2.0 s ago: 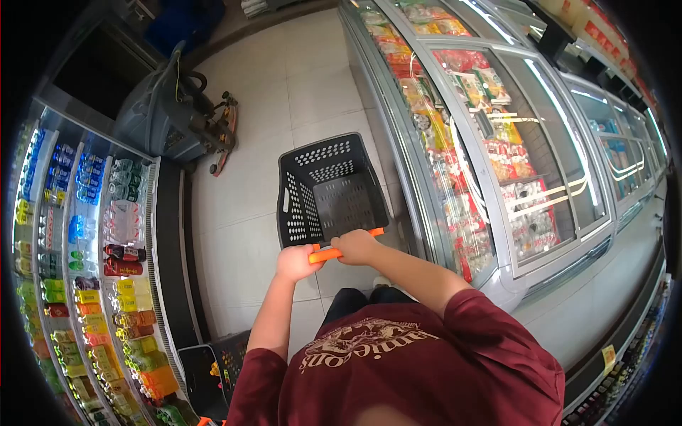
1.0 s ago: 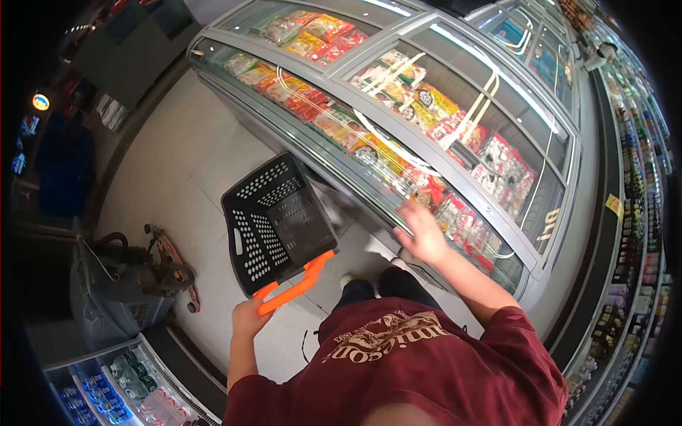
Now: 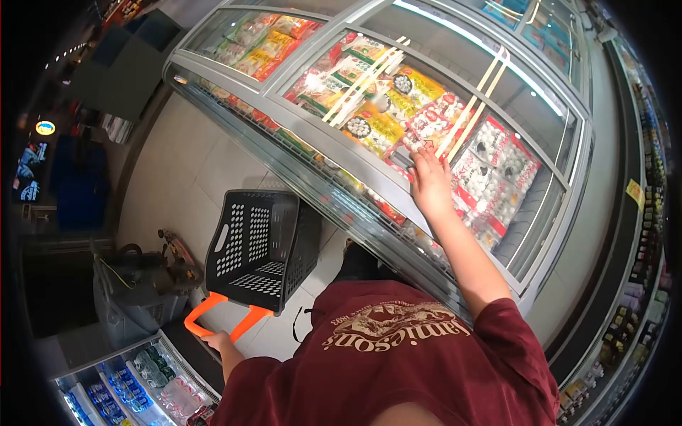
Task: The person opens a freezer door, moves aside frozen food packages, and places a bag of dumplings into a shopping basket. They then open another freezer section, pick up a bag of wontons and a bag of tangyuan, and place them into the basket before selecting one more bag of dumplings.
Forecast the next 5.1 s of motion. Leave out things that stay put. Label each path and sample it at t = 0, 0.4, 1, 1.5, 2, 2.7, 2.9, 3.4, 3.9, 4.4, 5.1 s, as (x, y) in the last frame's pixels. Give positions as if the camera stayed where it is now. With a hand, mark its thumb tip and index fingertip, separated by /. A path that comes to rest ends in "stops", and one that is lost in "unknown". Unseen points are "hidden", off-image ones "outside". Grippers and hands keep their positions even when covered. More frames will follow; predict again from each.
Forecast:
black shopping basket with orange handle: (261, 250) (260, 246) (248, 227) (231, 194) stops
sliding glass freezer lid: (428, 119) (443, 104) (472, 88) (492, 75) (485, 78) (478, 69) stops
white and green wonton bag: (339, 83) (339, 83) (339, 83) (339, 83) (337, 79) (340, 100) (341, 100) (379, 107) (365, 112) (321, 89) (329, 82)
left hand: (218, 334)/(200, 338) (212, 334)/(195, 334) (178, 292)/(163, 287) (181, 217)/(167, 215) (356, 92)/(355, 94) (316, 79)/(308, 81) (327, 77)/(317, 86) (372, 89)/(371, 95) (351, 98)/(346, 97) (316, 80)/(303, 82) (326, 89)/(314, 86)
right hand: (415, 171)/(415, 155) (437, 144)/(434, 129) (466, 109)/(465, 96) (478, 87)/(481, 79) (483, 80)/(486, 73) (356, 99)/(354, 113) (353, 102)/(354, 109) (396, 118)/(394, 121) (422, 147)/(419, 153) (370, 152)/(378, 160) (348, 98)/(345, 104)

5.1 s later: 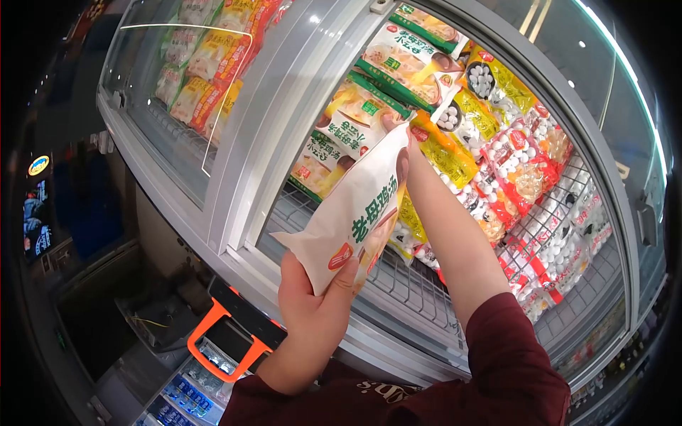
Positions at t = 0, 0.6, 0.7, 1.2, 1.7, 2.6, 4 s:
white and green wonton bag: (357, 213) (411, 256) (443, 297) outside outside (274, 373) (304, 227)
white and green wonton bag: (360, 117) (415, 140) (461, 194) hidden outside hidden hidden
left hand: (352, 260)/(318, 231) (374, 292)/(358, 231) (378, 331)/(372, 249) outside outside (249, 383)/(244, 367) (295, 236)/(289, 238)
right hand: (386, 116)/(381, 124) (468, 157)/(453, 158) (510, 202)/(496, 196) unknown

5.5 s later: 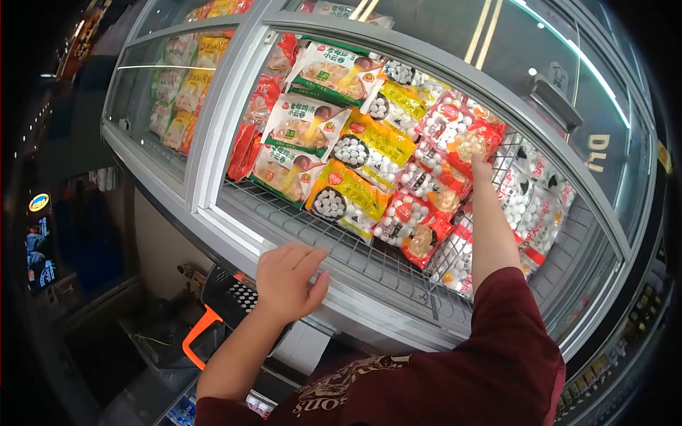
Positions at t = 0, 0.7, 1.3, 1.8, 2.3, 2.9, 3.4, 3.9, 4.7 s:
red and pink tangyuan bag: (461, 130) (455, 146) (452, 146) (453, 147) (453, 152) (455, 155) (449, 155) (437, 191) (222, 357)
left hand: (321, 272)/(323, 255) (318, 271)/(324, 254) (315, 272)/(321, 253) (434, 133)/(424, 123) (439, 138)/(418, 126) (446, 148)/(428, 139) (447, 141)/(443, 137) (424, 206)/(423, 177) (199, 389)/(196, 364)
right hand: (473, 152)/(480, 158) (471, 157)/(482, 159) (464, 160)/(484, 163) (463, 162)/(479, 167) (466, 163)/(477, 170) (462, 164)/(468, 170) (462, 166)/(456, 166) (476, 205)/(455, 194) (224, 385)/(218, 349)

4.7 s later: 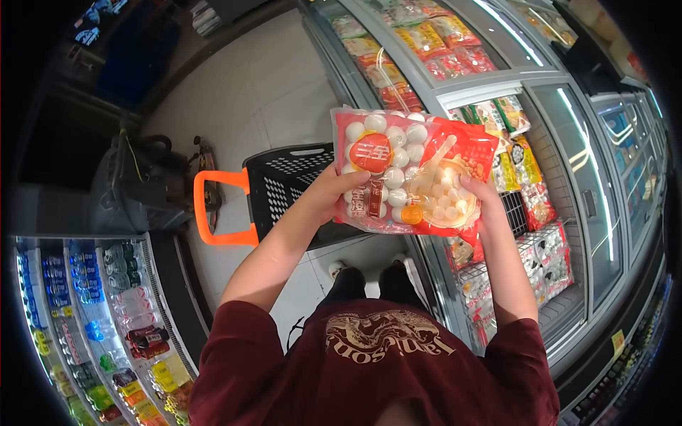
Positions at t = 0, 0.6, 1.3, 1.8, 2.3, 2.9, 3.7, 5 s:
sliding glass freezer lid: (591, 181) (591, 181) (591, 181) (591, 181) (591, 181) (591, 181) (571, 181) (528, 191)
red and pink tangyuan bag: (412, 174) (348, 236) (364, 232) (363, 230) (298, 104) stops
left hand: (366, 173)/(374, 157) (296, 218)/(301, 219) (337, 220)/(338, 220) (339, 223)/(329, 222) (316, 225)/(314, 223) (283, 284)/(277, 276) (251, 287)/(244, 276) (210, 235)/(209, 238)
right hand: (464, 176)/(453, 159) (336, 219)/(339, 209) (361, 217)/(361, 215) (362, 216)/(373, 208) (326, 196)/(329, 195) (578, 231)/(590, 225) (569, 209)/(579, 210) (477, 221)/(493, 200)

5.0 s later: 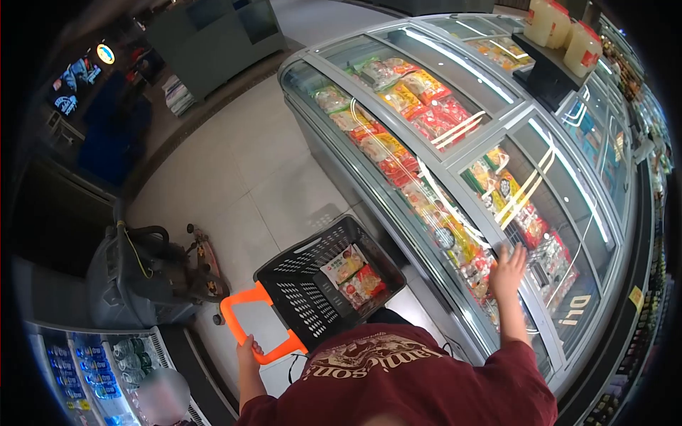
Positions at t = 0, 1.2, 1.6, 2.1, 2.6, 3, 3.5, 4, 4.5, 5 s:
black shopping basket with orange handle: (328, 282) (285, 205) (268, 177) (254, 160) (251, 154) (256, 155) (258, 134) stops
sliding glass freezer lid: (527, 224) (540, 217) stops
sliding glass freezer lid: (410, 91) (410, 91) (410, 91) (410, 91) (410, 91) (410, 91) (410, 91) (404, 91) (425, 85) (442, 81)
left hand: (250, 334)/(249, 337) (259, 245)/(257, 244) (243, 203)/(242, 204) (195, 183)/(195, 181) (179, 141)/(180, 140) (186, 126)/(188, 124) (250, 118)/(256, 115) (376, 84)/(380, 74) (408, 74)/(412, 64) (426, 69)/(428, 61)
right hand: (497, 266)/(507, 245) (280, 236)/(283, 234) (259, 191)/(260, 190) (221, 189)/(216, 181) (222, 166)/(221, 159) (281, 170)/(287, 168) (367, 96)/(378, 86) (384, 85)/(395, 78) (416, 76)/(423, 70) (432, 73)/(439, 67)

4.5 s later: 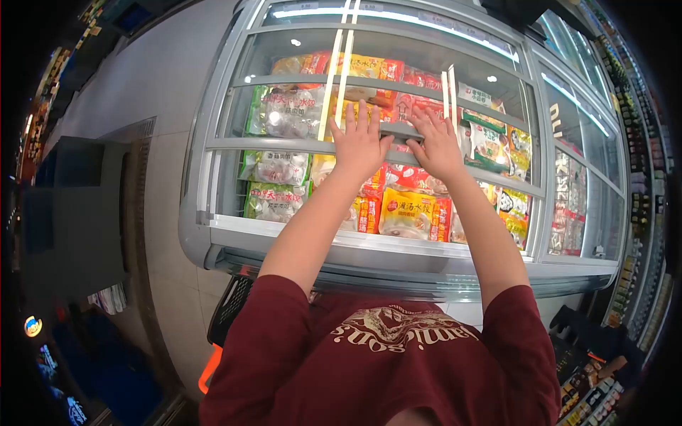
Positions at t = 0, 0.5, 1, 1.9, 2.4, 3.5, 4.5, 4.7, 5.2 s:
sliding glass freezer lid: (384, 101) (390, 65) (389, 56) (354, 72) hidden hidden outside stops
yellow and red dumpling bag: (357, 176) (357, 176) (357, 176) (357, 176) (357, 176) (357, 176) (357, 176) (357, 176) (389, 138)
left hand: (388, 137)/(374, 108) (393, 92)/(380, 69) (390, 88)/(374, 66) (287, 377)/(283, 372) (279, 318)/(281, 318) (284, 278)/(285, 278) (402, 180)/(402, 169) (385, 122)/(377, 124) (382, 122)/(356, 121)
right hand: (412, 142)/(413, 117) (413, 97)/(413, 76) (413, 77)/(412, 61) (361, 138)/(363, 114) (305, 294)/(307, 290) (296, 258)/(298, 250) (470, 124)/(466, 120) (445, 124)/(446, 127) (419, 113)/(419, 117)

